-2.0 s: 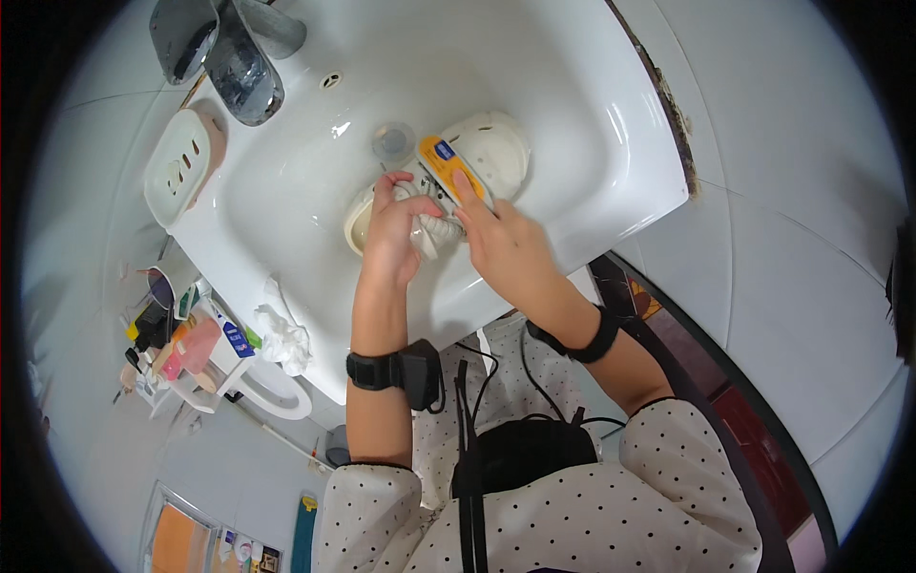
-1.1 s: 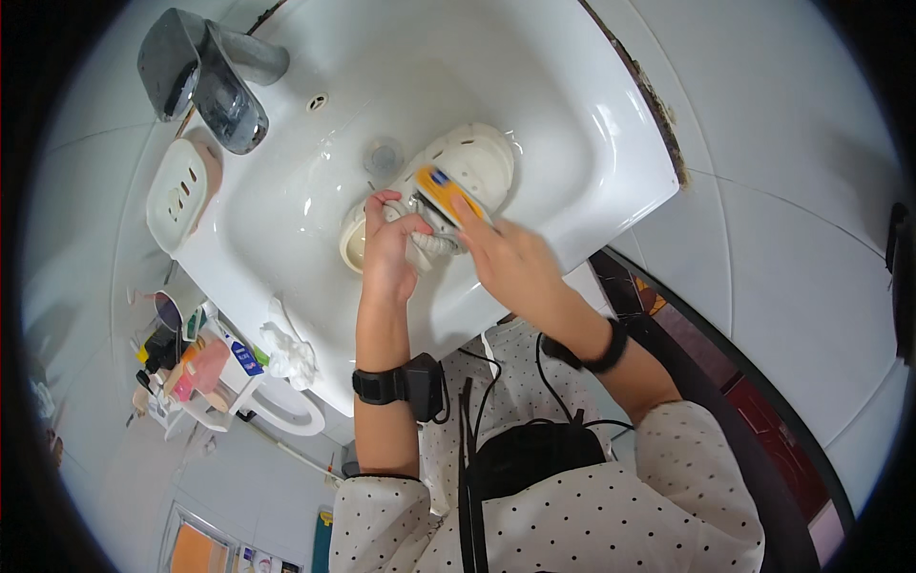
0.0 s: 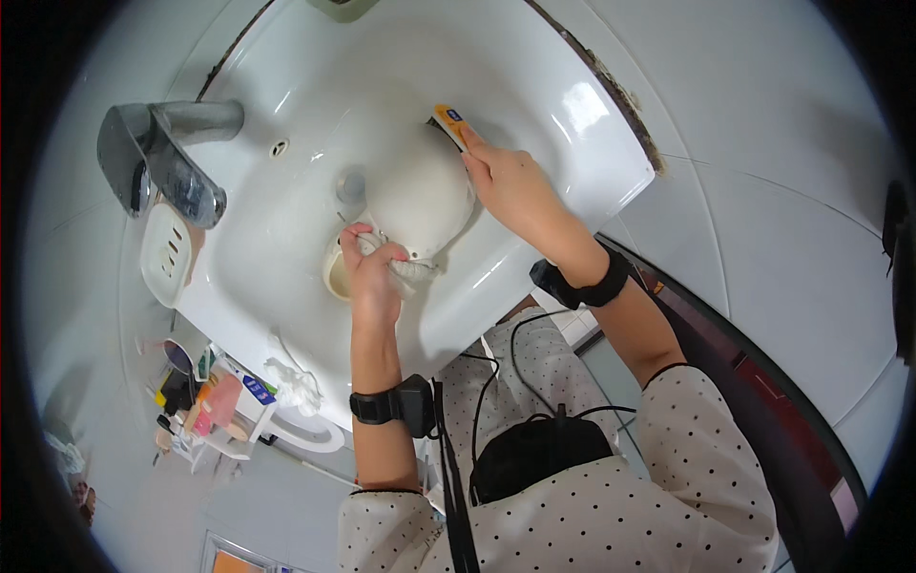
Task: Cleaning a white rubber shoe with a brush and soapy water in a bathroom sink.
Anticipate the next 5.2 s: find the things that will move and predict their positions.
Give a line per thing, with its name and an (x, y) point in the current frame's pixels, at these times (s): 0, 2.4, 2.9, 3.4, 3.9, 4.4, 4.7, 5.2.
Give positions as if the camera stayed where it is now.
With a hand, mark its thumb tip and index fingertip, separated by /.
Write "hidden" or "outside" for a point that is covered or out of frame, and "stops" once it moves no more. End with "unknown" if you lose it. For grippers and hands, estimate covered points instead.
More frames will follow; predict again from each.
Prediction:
white rubber clog: (406, 212) (337, 229) (297, 259) (292, 274) stops
long-handled scrub brush with yellow back: (461, 136) (256, 130) (329, 178) (333, 185) (310, 175) (323, 162) (320, 180) (311, 164)
left hand: (400, 251)/(372, 224) (329, 276)/(314, 259) (305, 301)/(299, 287) (306, 312)/(302, 297) stops
right hand: (474, 159)/(472, 125) (212, 105)/(204, 105) (338, 190)/(319, 169) (340, 192)/(321, 189) (308, 204)/(314, 177) (318, 191)/(303, 155) (292, 185)/(300, 167) (293, 193)/(316, 157)

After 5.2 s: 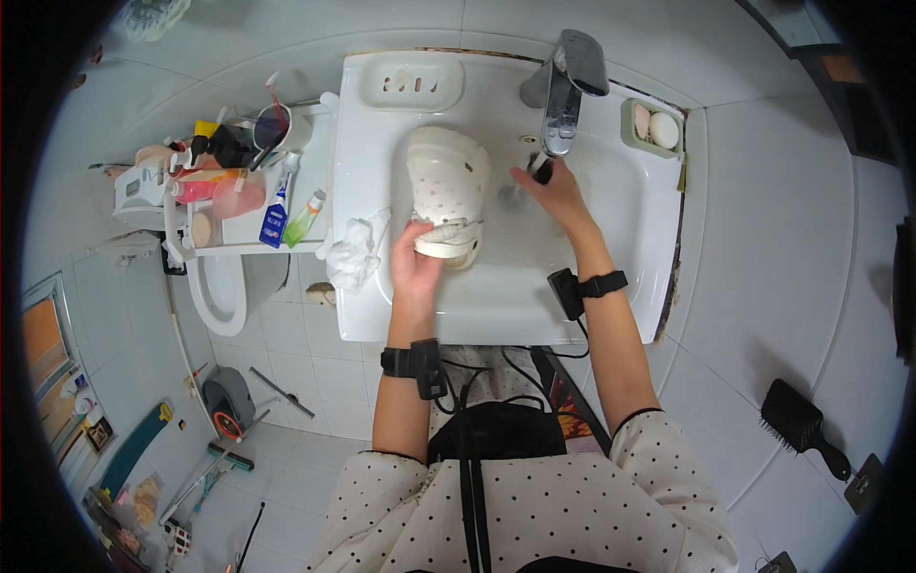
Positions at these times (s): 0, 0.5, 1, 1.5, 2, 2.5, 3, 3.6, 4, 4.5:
white rubber clog: (448, 195) (518, 186) (541, 180) (548, 175) (550, 184) (556, 180) (579, 181) (543, 183) (522, 193) (515, 200)
long-handled scrub brush with yellow back: (541, 169) (612, 225) (616, 236) (614, 238) (616, 208) (613, 210) (630, 220) (579, 236) (578, 246) (552, 246)
left hand: (429, 223)/(430, 207) (497, 195)/(479, 180) (519, 197)/(503, 173) (526, 188)/(507, 164) (512, 194)/(506, 162) (498, 170)/(510, 169) (526, 157)/(540, 172) (502, 163)/(512, 164) (468, 186)/(453, 171) (515, 186)/(458, 184)
right hand: (522, 169)/(538, 166) (592, 217)/(613, 208) (598, 229)/(616, 221) (596, 231)/(612, 222) (595, 200)/(612, 189) (577, 202)/(624, 190) (598, 204)/(637, 201) (579, 187)/(587, 195) (585, 197)/(586, 203) (565, 186)/(554, 202)

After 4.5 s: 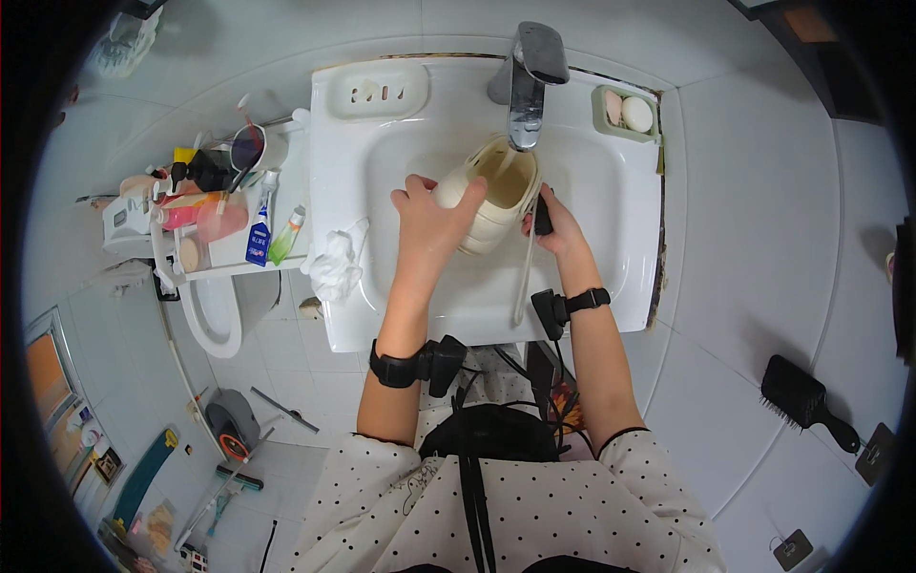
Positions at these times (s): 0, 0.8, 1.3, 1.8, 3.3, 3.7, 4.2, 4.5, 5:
white rubber clog: (491, 198) (552, 172) (564, 178) (502, 186) (503, 186) (508, 175) (489, 191) (495, 186) (490, 179)
long-handled scrub brush with yellow back: (534, 241) (608, 205) (618, 212) (558, 190) (639, 288) stops
left hand: (486, 183)/(432, 186) (488, 180)/(489, 170) (528, 167)/(532, 163) (475, 174)/(481, 171) (476, 176)/(491, 164) (470, 164)/(496, 158) (449, 177)/(474, 169) (458, 172)/(483, 165) (454, 183)/(474, 166)
right hand: (542, 179)/(533, 196) (583, 186)/(620, 187) (588, 199)/(625, 191) (532, 187)/(560, 175) (622, 270)/(632, 269) (623, 276)/(632, 272) stops

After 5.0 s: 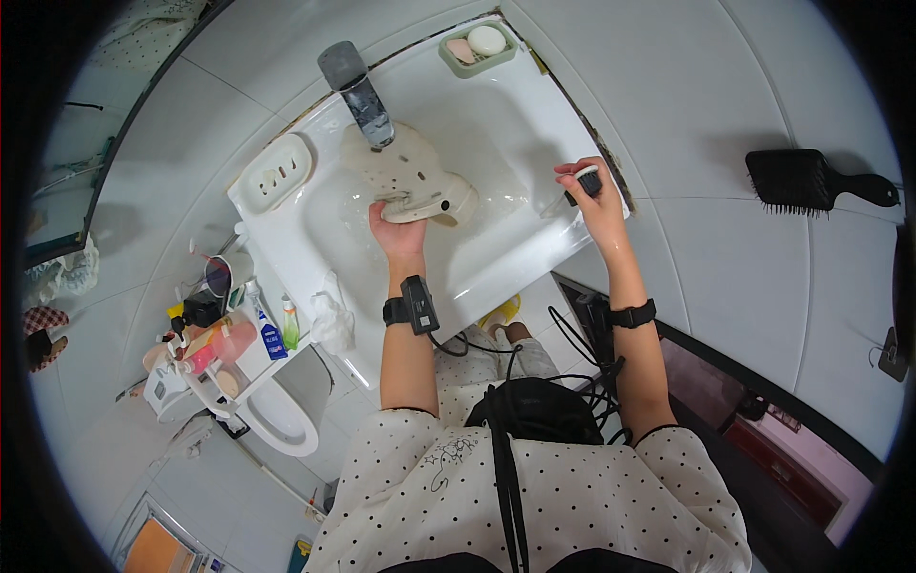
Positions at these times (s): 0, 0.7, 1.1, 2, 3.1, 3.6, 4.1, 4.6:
white rubber clog: (408, 179) (421, 174) (429, 167) (415, 182) (439, 156) (396, 173) (383, 168) (413, 202)
long-handled scrub brush with yellow back: (581, 188) (578, 188) (575, 187) (572, 186) (571, 187) (568, 176) (568, 169) (545, 111)
left hand: (381, 202)/(389, 178) (404, 190)/(409, 176) (402, 179)/(411, 169) (398, 208)/(396, 189) (462, 162)/(441, 157) (448, 159)/(427, 170) (433, 168)/(415, 164) (390, 208)/(395, 204)
right hand: (564, 177)/(572, 170) (563, 176)/(571, 169) (559, 176)/(568, 169) (554, 175)/(563, 168) (553, 177)/(561, 170) (550, 167)/(558, 158) (546, 163)/(554, 153) (525, 128)/(534, 109)

